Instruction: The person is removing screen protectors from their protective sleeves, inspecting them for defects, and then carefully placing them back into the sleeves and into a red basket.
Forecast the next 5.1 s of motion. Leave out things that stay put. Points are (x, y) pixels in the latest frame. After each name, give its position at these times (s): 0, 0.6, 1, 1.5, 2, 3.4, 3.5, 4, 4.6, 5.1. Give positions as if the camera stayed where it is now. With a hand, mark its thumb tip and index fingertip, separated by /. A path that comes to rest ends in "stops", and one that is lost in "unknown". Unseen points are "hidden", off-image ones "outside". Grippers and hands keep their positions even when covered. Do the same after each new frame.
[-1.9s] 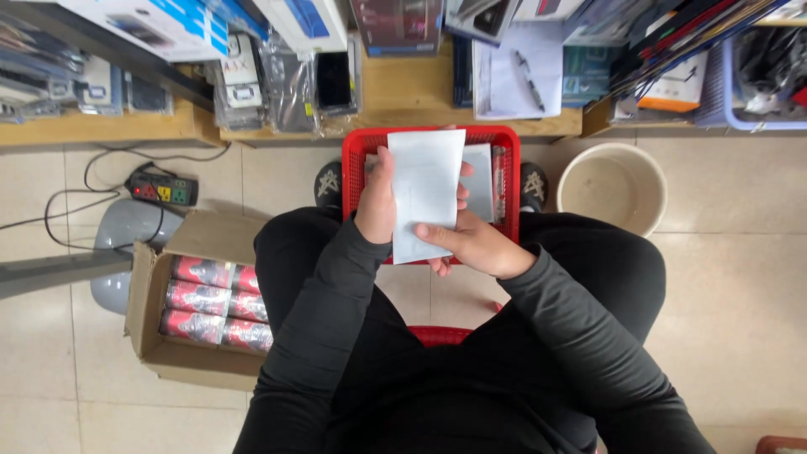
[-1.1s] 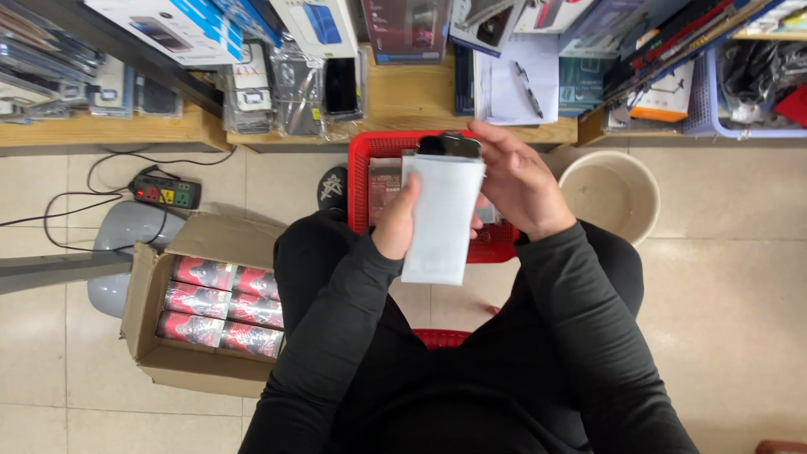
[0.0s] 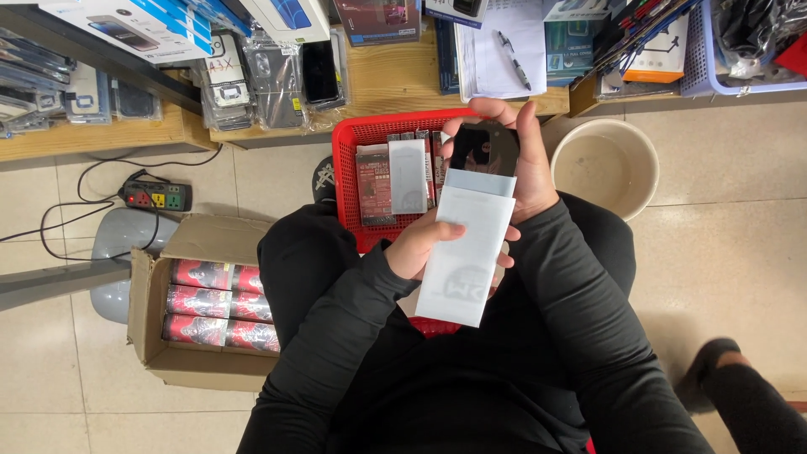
white paper sleeve: (464, 256) (464, 252) (432, 229) (409, 199) (357, 169) (386, 173) (400, 177) (429, 200) (365, 169) (430, 200)
black glass screen protector: (480, 177) (521, 141) (443, 211) (415, 197) (367, 164) (392, 172) (408, 177) (433, 205) (374, 162) (437, 199)
left hand: (474, 237)/(502, 210) (455, 197)/(514, 207) (418, 174)/(470, 179) (392, 158)/(420, 140) (316, 128)/(387, 116) (344, 142)/(400, 129) (355, 151)/(395, 134) (412, 164)/(456, 168) (321, 129)/(397, 120) (411, 176)/(426, 151)
right hand: (530, 105)/(471, 104) (601, 58)/(544, 64) (498, 111)/(444, 116) (436, 188)/(414, 131) (385, 280)/(352, 231) (390, 269)/(356, 222) (400, 255)/(367, 207) (446, 207)/(425, 142) (383, 286)/(348, 240) (430, 215)/(409, 150)

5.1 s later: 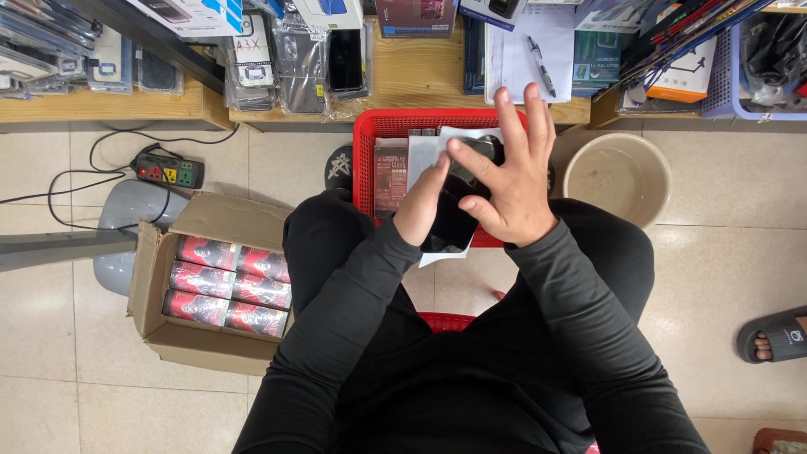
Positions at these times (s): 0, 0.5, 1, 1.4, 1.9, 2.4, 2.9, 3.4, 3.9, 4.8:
white paper sleeve: (454, 197) (444, 188) (439, 180) (420, 167) (371, 143) (375, 144) (388, 154) (382, 151) (395, 154) (431, 180)
black glass screen protector: (460, 195) (453, 187) (446, 181) (428, 167) (375, 140) (375, 139) (390, 143) (380, 140) (401, 148) (454, 180)
left hand: (438, 171)/(454, 147) (424, 153)/(474, 151) (415, 138)/(456, 140) (412, 125)/(414, 113) (335, 105)/(380, 100) (331, 111)/(382, 91) (338, 117)/(396, 102) (326, 116)/(381, 94) (345, 115)/(404, 95) (474, 184)/(446, 105)
right hand: (460, 209)/(445, 143) (492, 188)/(485, 117) (485, 186)/(480, 111) (459, 210)/(452, 133) (437, 251)/(414, 185) (441, 267)/(416, 206) (436, 251)/(413, 196) (452, 238)/(435, 176) (435, 269)/(410, 217) (481, 213)/(450, 160)

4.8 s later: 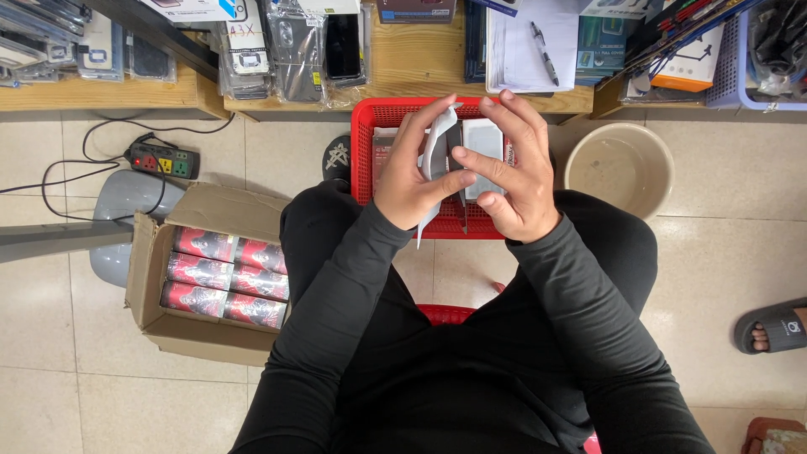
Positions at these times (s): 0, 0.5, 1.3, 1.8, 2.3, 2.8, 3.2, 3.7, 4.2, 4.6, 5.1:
white paper sleeve: (431, 170) (444, 169) (419, 141) (438, 144) (442, 150) (443, 151) (446, 152) (445, 156) (441, 151) (434, 147) (456, 169)
black glass screen protector: (455, 170) (469, 178) (510, 159) (504, 166) (502, 164) (504, 165) (505, 166) (503, 166) (501, 163) (492, 152) (517, 154)
left hand: (476, 174)/(448, 92) (494, 192)/(474, 107) (445, 138)/(429, 98) (459, 149)/(455, 105) (457, 138)/(454, 105) (458, 140)/(456, 109) (459, 144)/(464, 116) (458, 146)/(464, 121) (456, 139)/(463, 116) (445, 141)/(438, 101) (455, 156)/(456, 122)
right hand: (483, 205)/(451, 149) (510, 176)/(478, 120) (558, 111)/(507, 77) (554, 120)/(500, 85) (553, 116)/(498, 83) (554, 122)/(505, 86) (559, 124)/(506, 88) (554, 123)/(502, 88) (547, 111)/(500, 84) (526, 118)/(522, 67) (555, 124)/(564, 55)

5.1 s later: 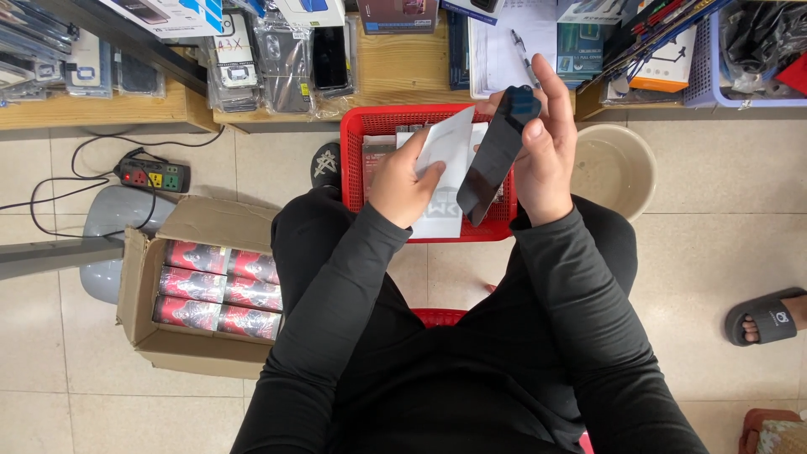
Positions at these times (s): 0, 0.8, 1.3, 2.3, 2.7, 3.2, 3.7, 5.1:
white paper sleeve: (441, 173) (438, 199) (440, 184) (442, 179) (441, 171) (446, 176) (439, 195) (411, 174)
black glass screen protector: (497, 156) (528, 119) (517, 122) (512, 127) (500, 132) (483, 145) (444, 136) hidden
left hand: (440, 161)/(439, 128) (452, 156)/(437, 177) (452, 161)/(452, 152) (455, 164)/(456, 156) (458, 163)/(457, 159) (465, 170)/(462, 167) (438, 152)/(436, 156) (392, 121)/(392, 150)
right hand: (531, 126)/(537, 61) (599, 89)/(579, 62) (583, 85)/(570, 81) (577, 86)/(568, 83) (571, 85)/(561, 90) (495, 118)/(529, 81) (451, 166)/(446, 120) (404, 229)/(404, 223)

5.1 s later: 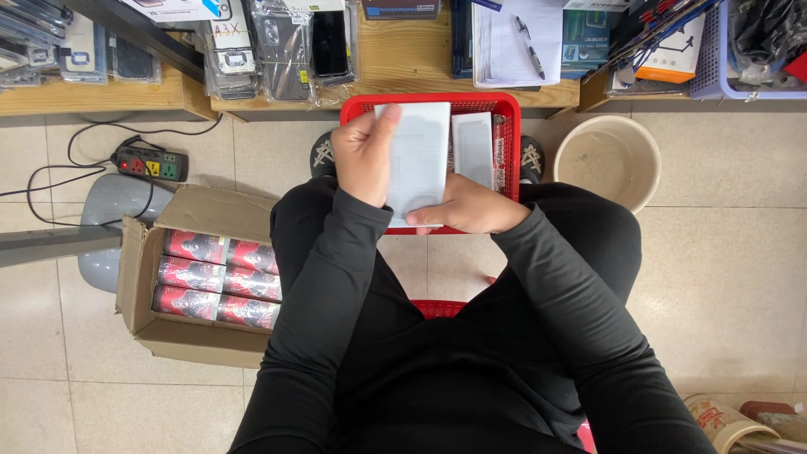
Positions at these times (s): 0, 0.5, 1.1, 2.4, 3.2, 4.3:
white paper sleeve: (414, 165) (442, 150) (448, 160) (476, 154) stops
left hand: (395, 110)/(394, 141) (421, 122)/(422, 130) (442, 133)/(431, 145) (466, 171)/(476, 163) (437, 167)/(446, 171) (455, 167)/(457, 169)
right hand: (406, 221)/(406, 215) (421, 165)/(420, 180) (484, 93)/(482, 116) (468, 185)/(504, 173) (457, 178)/(453, 148) (452, 178)/(490, 106)

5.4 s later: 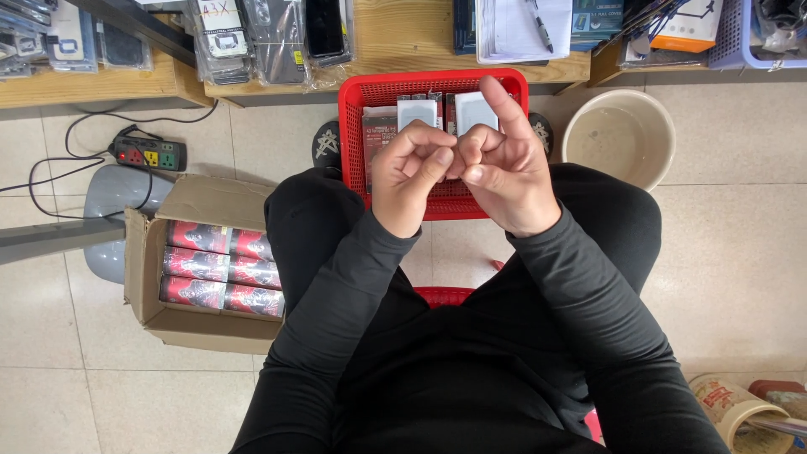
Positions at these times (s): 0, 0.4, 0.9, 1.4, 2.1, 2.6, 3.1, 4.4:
white paper sleeve: (477, 132) (477, 132) (477, 132) (477, 132) (477, 132) (477, 132) (477, 132) (488, 94)
left hand: (448, 152)/(453, 145) (393, 162)/(394, 177) (443, 151)/(449, 137) (443, 147)/(455, 155) (411, 158)/(429, 177) (383, 120)/(395, 150) (377, 126)/(387, 124) (435, 176)/(444, 167)
right hand: (469, 174)/(488, 81) (502, 199)/(493, 90) (461, 162)/(500, 69) (450, 160)/(467, 96) (472, 172)/(495, 96) (517, 139)/(527, 81) (504, 119)/(510, 111) (497, 121)/(495, 133)

